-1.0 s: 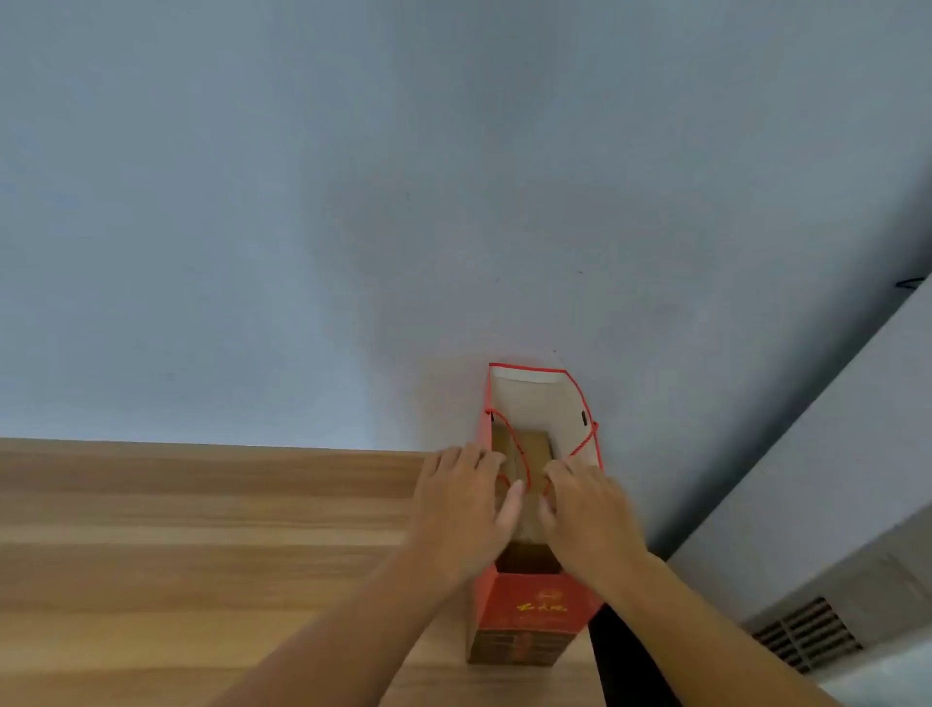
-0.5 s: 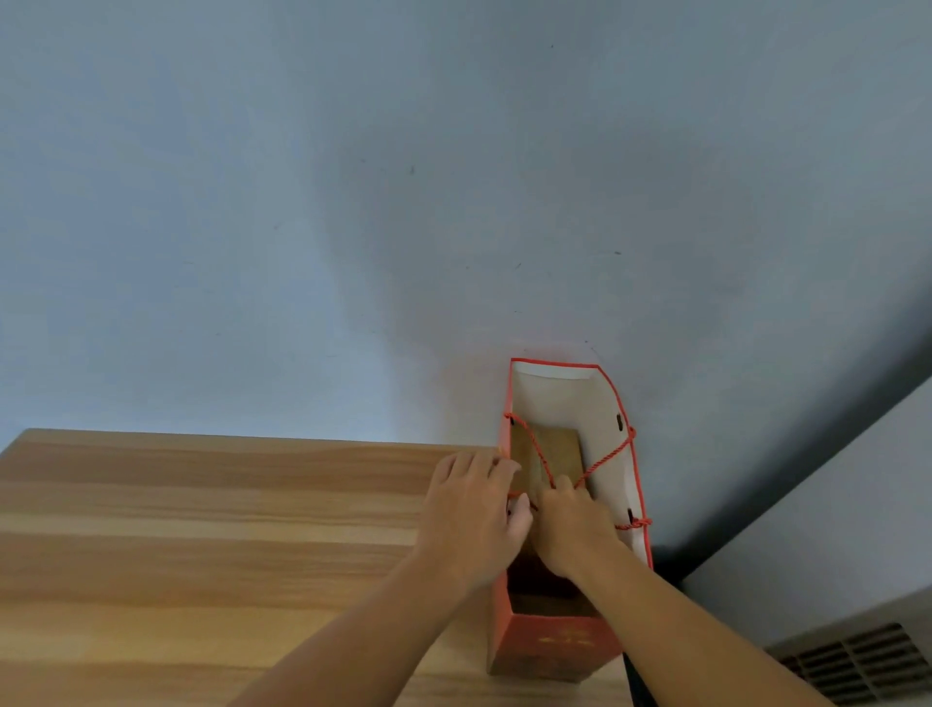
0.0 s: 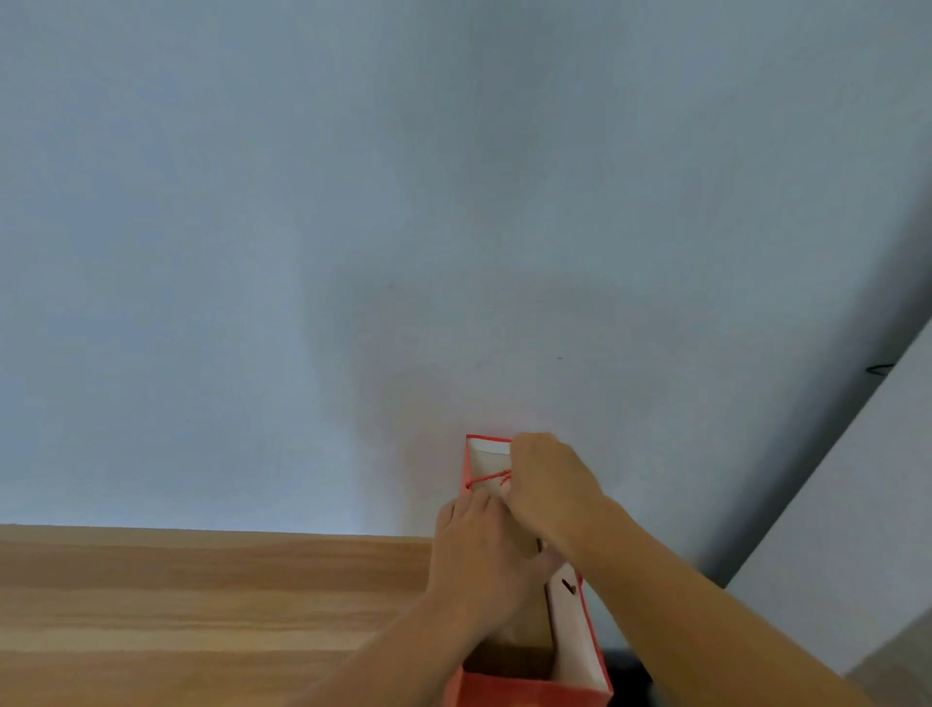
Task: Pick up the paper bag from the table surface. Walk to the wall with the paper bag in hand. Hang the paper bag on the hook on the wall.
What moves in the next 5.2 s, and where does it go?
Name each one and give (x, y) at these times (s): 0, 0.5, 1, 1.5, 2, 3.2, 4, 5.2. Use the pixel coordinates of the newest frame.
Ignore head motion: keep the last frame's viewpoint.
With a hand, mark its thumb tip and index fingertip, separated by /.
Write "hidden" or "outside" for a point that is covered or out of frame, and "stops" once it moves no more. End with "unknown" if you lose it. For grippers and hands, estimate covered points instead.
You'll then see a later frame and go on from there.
red paper gift bag: (527, 605) (464, 656) outside outside hidden hidden hidden hidden
left hand: (562, 539)/(532, 500) (498, 520)/(482, 540) (334, 565)/(342, 574) outside unknown
right hand: (522, 473)/(517, 463) (492, 491)/(495, 499) (365, 552)/(349, 553) outside unknown

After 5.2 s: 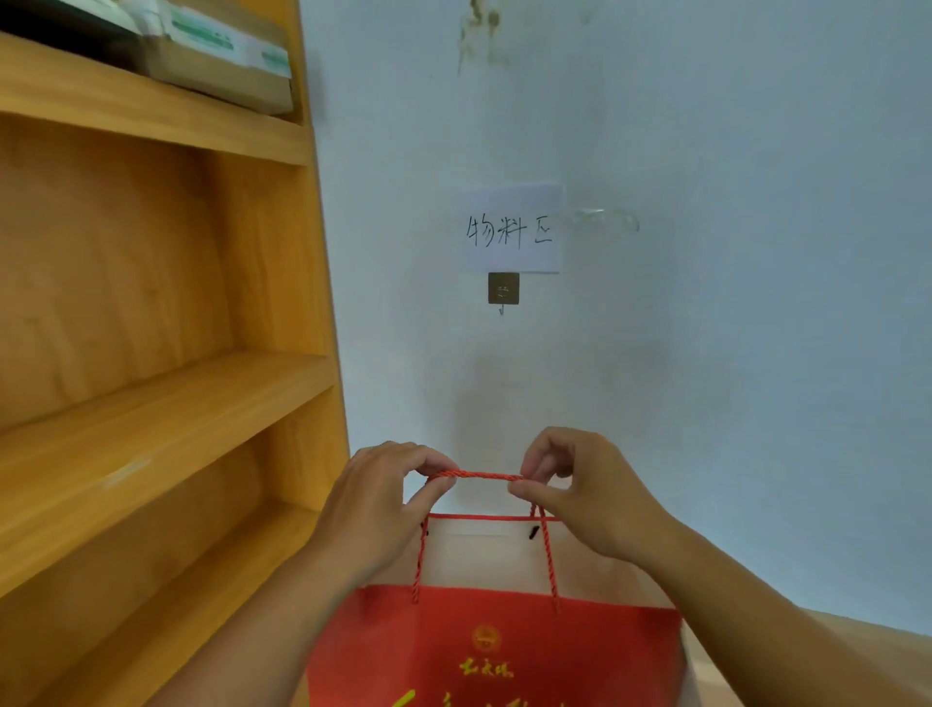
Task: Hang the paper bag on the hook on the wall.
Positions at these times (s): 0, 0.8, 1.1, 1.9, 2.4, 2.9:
red paper gift bag: (495, 641) (449, 403) (457, 387) (487, 384) (493, 395) (486, 400)
left hand: (455, 475)/(459, 470) (456, 352)/(458, 346) (467, 334)/(469, 328) (485, 306)/(487, 302) (490, 313)/(492, 311) (490, 330)/(492, 320)
right hand: (510, 484)/(527, 479) (479, 352)/(482, 349) (486, 336)/(489, 332) (504, 307)/(508, 303) (512, 315)/(512, 313) (504, 329)/(508, 331)

